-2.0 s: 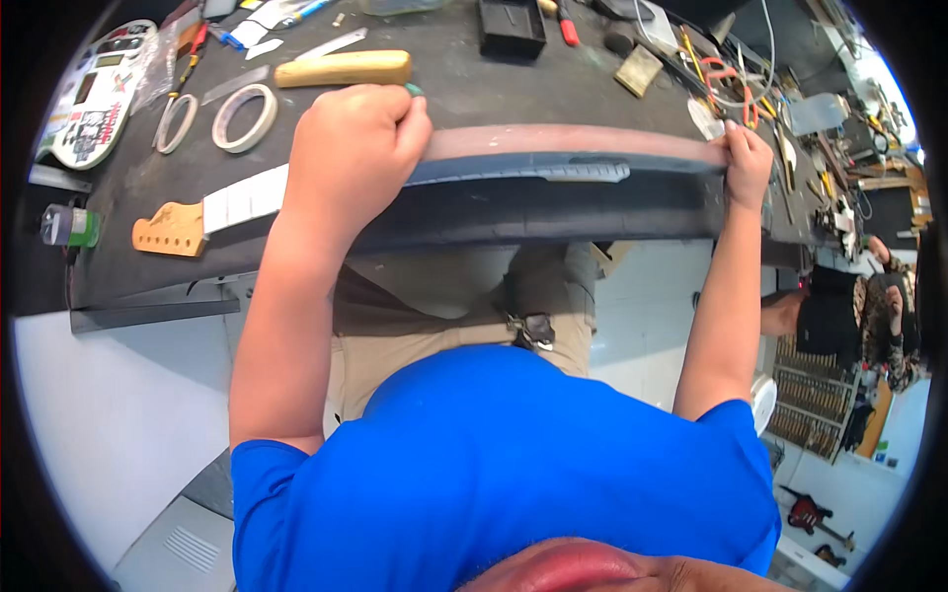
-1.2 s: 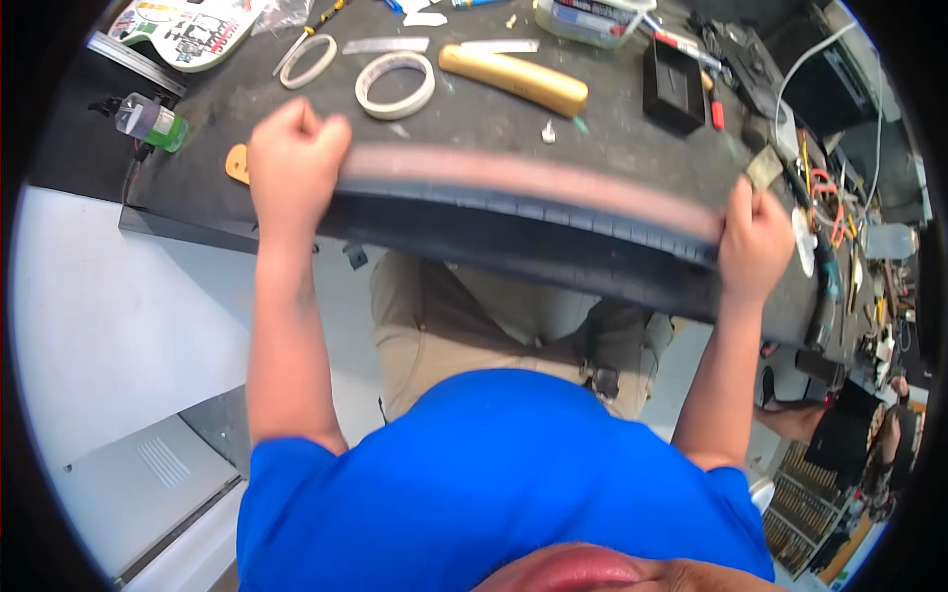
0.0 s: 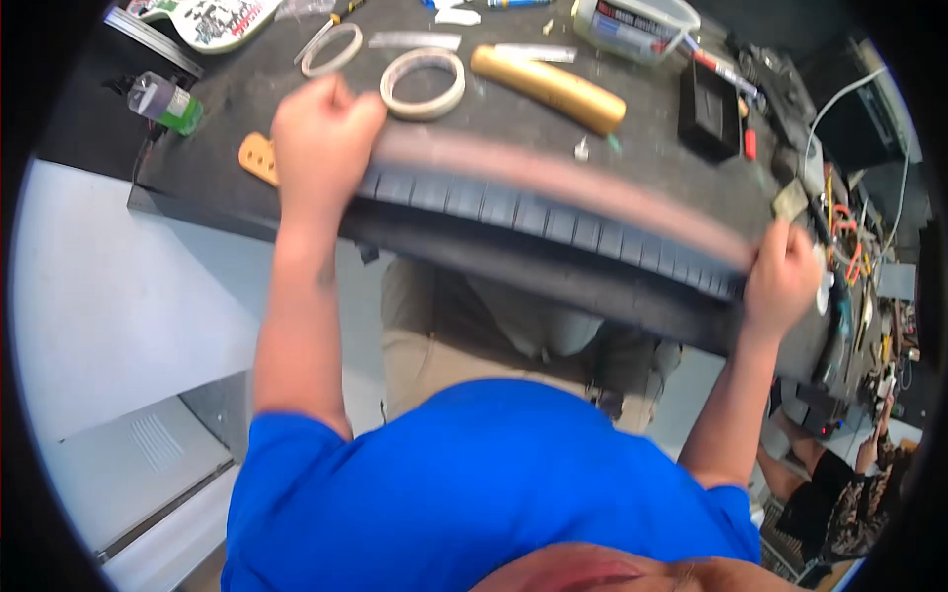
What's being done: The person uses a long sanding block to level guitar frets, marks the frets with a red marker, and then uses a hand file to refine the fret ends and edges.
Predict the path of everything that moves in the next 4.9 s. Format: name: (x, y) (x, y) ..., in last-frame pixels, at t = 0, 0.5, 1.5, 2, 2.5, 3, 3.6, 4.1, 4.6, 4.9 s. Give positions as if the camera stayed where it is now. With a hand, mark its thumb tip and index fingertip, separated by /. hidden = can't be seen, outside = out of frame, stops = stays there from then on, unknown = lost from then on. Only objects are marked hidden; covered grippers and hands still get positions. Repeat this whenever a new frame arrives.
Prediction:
long metal sanding beam: (575, 189) (561, 259) (570, 191) (571, 257) (583, 170) (578, 237) (583, 208) (580, 251) (656, 259) (657, 209)
left hand: (372, 104)/(346, 131) (363, 151)/(344, 179) (363, 103)/(337, 129) (365, 140)/(343, 169) (369, 94)/(349, 118) (369, 126)/(345, 155) (383, 81)/(359, 112) (369, 137)/(351, 173) (429, 129)/(403, 166) (428, 105)/(403, 131)
right hand: (777, 217)/(767, 255) (773, 268)/(759, 301) (779, 222)/(768, 258) (778, 261)/(763, 295) (778, 195)/(770, 235) (784, 242)/(773, 275) (785, 232)/(774, 264) (786, 265)/(768, 298) (807, 264)/(782, 292) (797, 233)/(788, 257)

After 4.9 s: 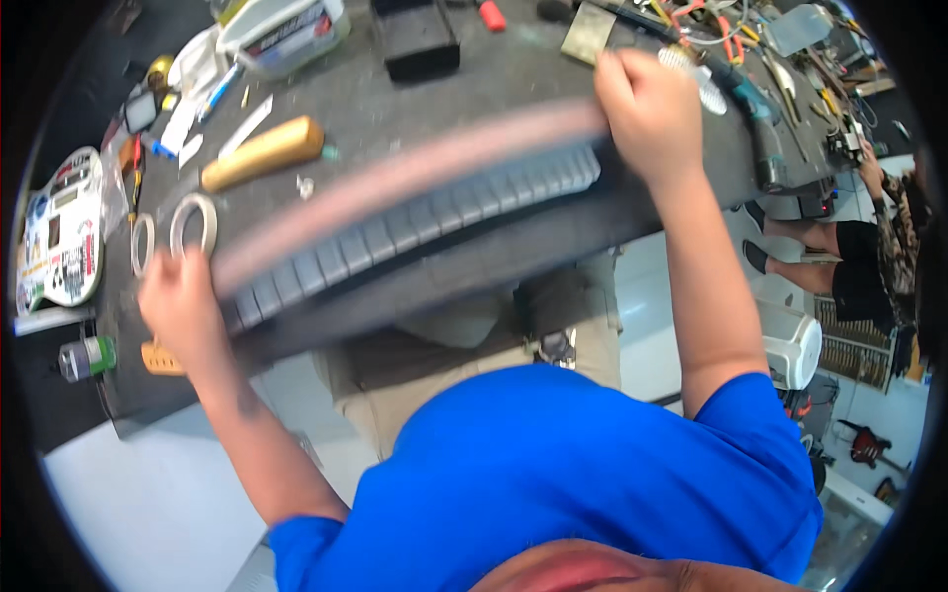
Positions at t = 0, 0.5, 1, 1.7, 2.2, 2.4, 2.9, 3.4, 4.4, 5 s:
long metal sanding beam: (393, 181) (416, 188) (443, 250) (439, 176) (458, 217) (421, 156) (472, 211) (454, 165) (443, 179) (432, 165)
guitar neck with taped fretboard: (378, 240) (378, 240) (378, 240) (378, 240) (378, 240) (378, 240) (378, 240) (378, 240) (378, 240) (347, 225)
left hand: (196, 254)/(194, 288) (195, 266)/(197, 298) (220, 308)/(223, 347) (208, 250)/(208, 282) (222, 274)/(223, 303) (218, 212)/(214, 242) (227, 269)/(227, 309) (231, 233)/(228, 266) (230, 236)/(225, 238) (209, 320)/(162, 255)
right hand: (598, 59)/(618, 89) (606, 64)/(623, 95) (640, 112)/(651, 141) (642, 64)/(646, 98) (647, 93)/(648, 123) (627, 52)/(633, 79) (661, 94)/(657, 119) (649, 71)/(656, 101) (620, 81)/(650, 80) (561, 183)/(520, 102)

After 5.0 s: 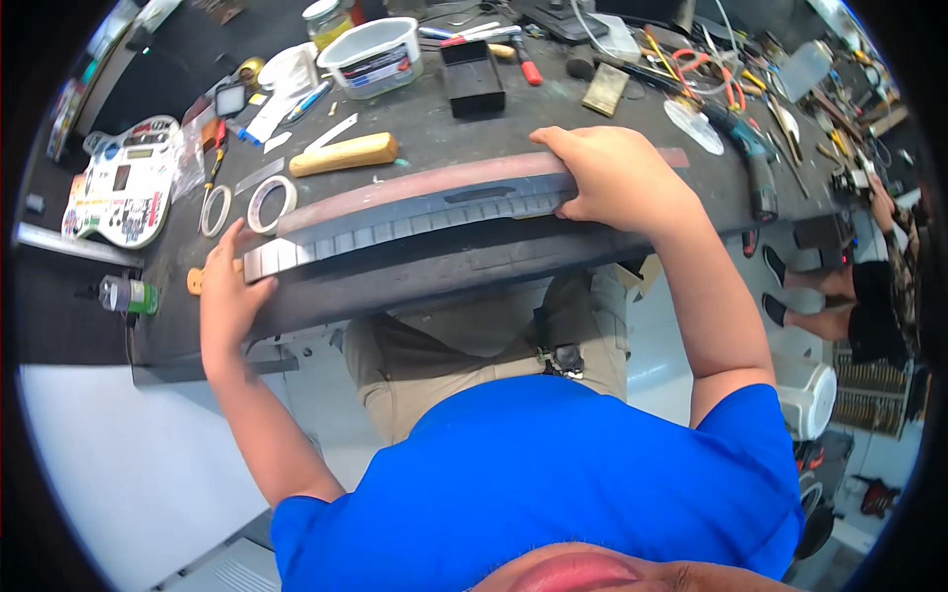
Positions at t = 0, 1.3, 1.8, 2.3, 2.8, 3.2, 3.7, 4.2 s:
long metal sanding beam: (474, 182) (521, 215) (516, 212) (517, 205) (519, 202) (477, 157) (517, 213) (509, 193)
guitar neck with taped fretboard: (400, 228) (434, 204) stops
left hand: (267, 283)/(239, 219) (464, 235)/(422, 213) (456, 238)/(415, 218) (465, 235)/(416, 217) (471, 235)/(421, 211) (457, 189)/(410, 170) (467, 232)/(424, 208) (462, 227)/(420, 199)
right hand: (572, 203)/(542, 139) (679, 133)/(653, 163) (670, 127)/(653, 158) (663, 123)/(650, 153) (659, 127)/(651, 158) (648, 84)/(642, 109) (670, 144)/(667, 161) (670, 130)/(661, 148)

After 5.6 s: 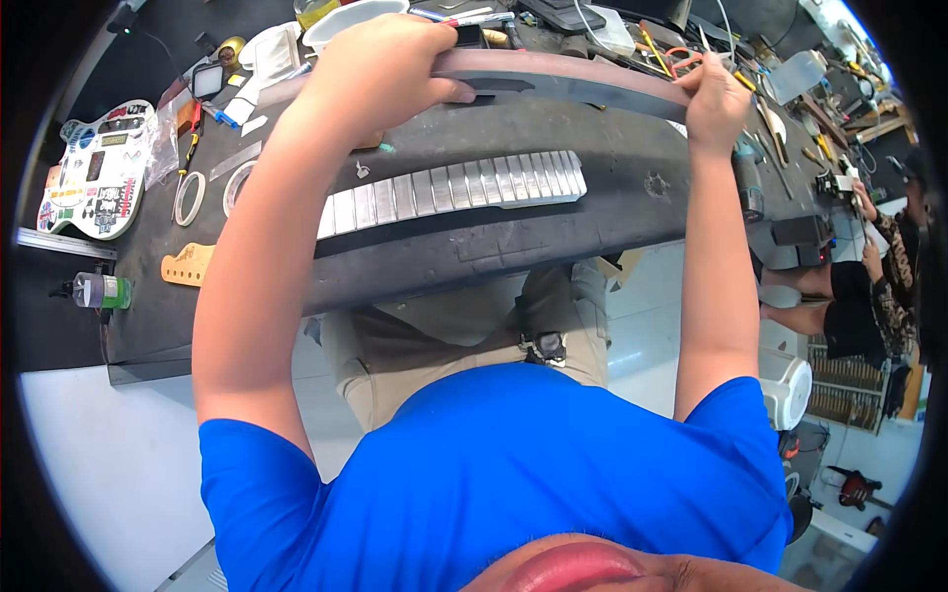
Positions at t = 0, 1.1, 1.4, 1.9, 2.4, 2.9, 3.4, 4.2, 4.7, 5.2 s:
long metal sanding beam: (489, 74) (501, 103) (501, 103) (501, 103) (501, 103) (501, 103) (501, 103) (501, 103) (496, 99) (501, 105)
guitar neck with taped fretboard: (393, 201) (387, 226) (375, 255) (385, 234) (372, 221) (361, 225) (358, 227) (344, 226) (379, 212) (365, 195)
left hand: (462, 90)/(427, 60) (227, 278)/(194, 237) (214, 282)/(180, 247) (241, 277)/(201, 246) (255, 277)/(210, 250) (260, 280)/(216, 256) (260, 279)/(214, 269) (261, 277)/(216, 278) (255, 270)/(222, 270) (240, 267)/(211, 247)
right hand: (708, 55)/(681, 78) (718, 146)/(707, 135) (739, 157)/(723, 135) (755, 166)/(735, 145) (728, 136)/(710, 129) (731, 134)/(714, 127) (721, 124)/(706, 124) (719, 121)/(705, 124) (682, 116)/(672, 122) (665, 120)/(659, 128)

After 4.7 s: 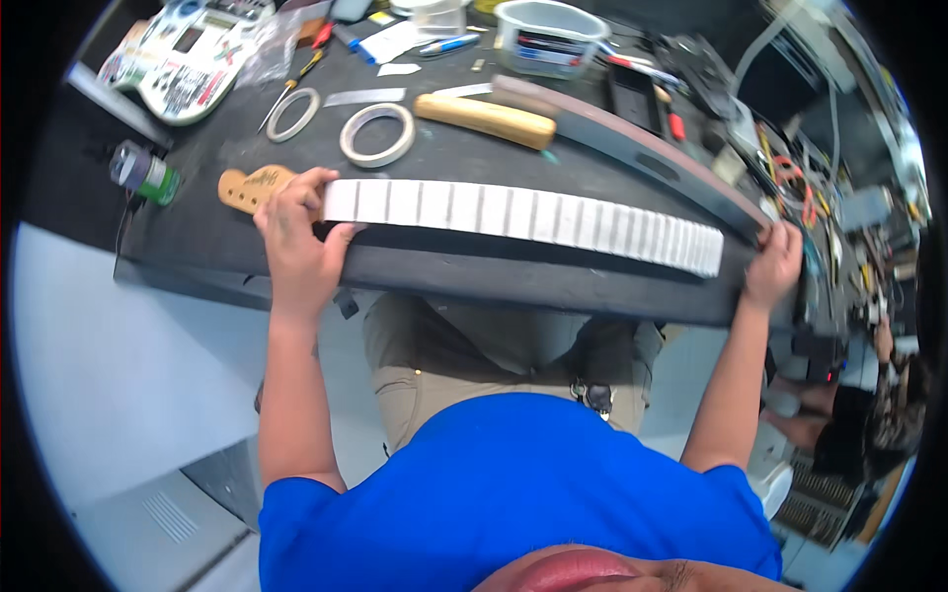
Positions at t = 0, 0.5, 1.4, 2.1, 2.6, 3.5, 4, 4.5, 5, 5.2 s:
long metal sanding beam: (658, 155) (666, 165) (661, 162) (661, 162) (661, 162) (661, 162) (661, 162) (677, 94) (642, 107) (646, 122)
guitar neck with taped fretboard: (511, 213) (490, 191) (497, 192) (501, 177) (501, 187) (430, 191) (459, 194) stops
red marker with white barrel: hidden hidden hidden hidden hidden (797, 300) (489, 254) (429, 229) stops
red marker cap: hidden hidden hidden hidden hidden (756, 284) (543, 259) (484, 249) (489, 251) (483, 240)
left hand: (353, 220)/(321, 204) (328, 209)/(305, 174) (301, 201)/(283, 173) (291, 192)/(272, 166) (300, 192)/(280, 167) (279, 213)/(271, 167) (505, 259)/(528, 233) (403, 213)/(444, 209) (410, 217)/(448, 215) (433, 222)/(444, 204)
right hand: (781, 226)/(770, 227) (769, 225)/(760, 229) (657, 56)/(655, 42) unknown

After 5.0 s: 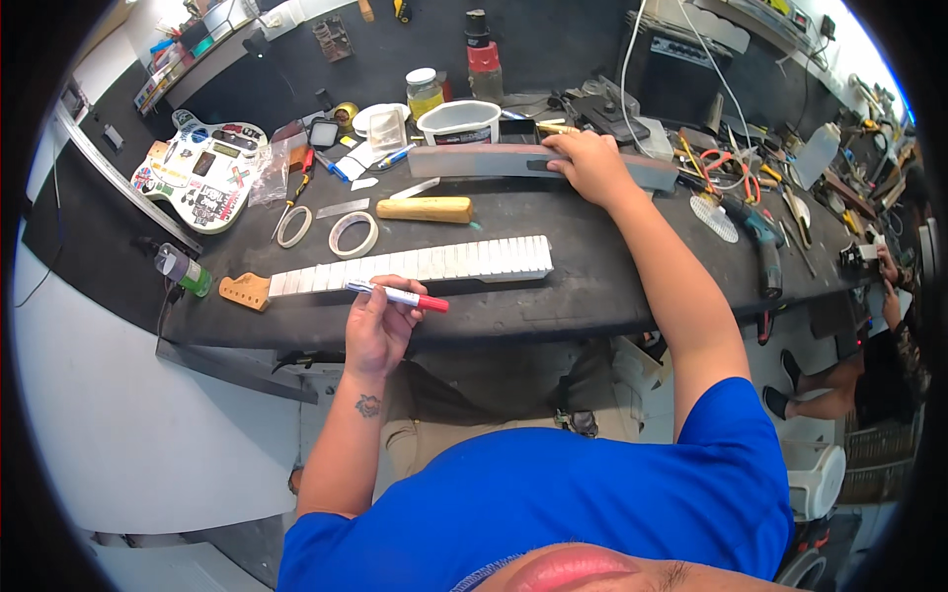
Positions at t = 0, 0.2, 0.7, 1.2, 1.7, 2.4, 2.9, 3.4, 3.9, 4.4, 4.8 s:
red marker with white barrel: (393, 295) (389, 293) (415, 150) (514, 220) (519, 244) (519, 220) (503, 217) (509, 247) (508, 214) (497, 242) (500, 252)
red marker cap: (434, 303) (429, 297) (529, 190) (525, 184) stops
left hand: (374, 287)/(400, 283) (391, 289)/(397, 276) (410, 146)/(420, 138) (537, 242)/(533, 220) (538, 261)/(540, 245) (538, 236)/(536, 221) (519, 218)/(514, 204) (528, 261)/(530, 247) (527, 228)/(527, 220) (518, 254)/(517, 242) (520, 264)/(521, 249)
right hand: (552, 168)/(549, 146) (544, 171)/(544, 146) (536, 193)/(549, 224) (527, 183)/(532, 216) (524, 187)/(521, 222) (526, 185)/(533, 221) stops

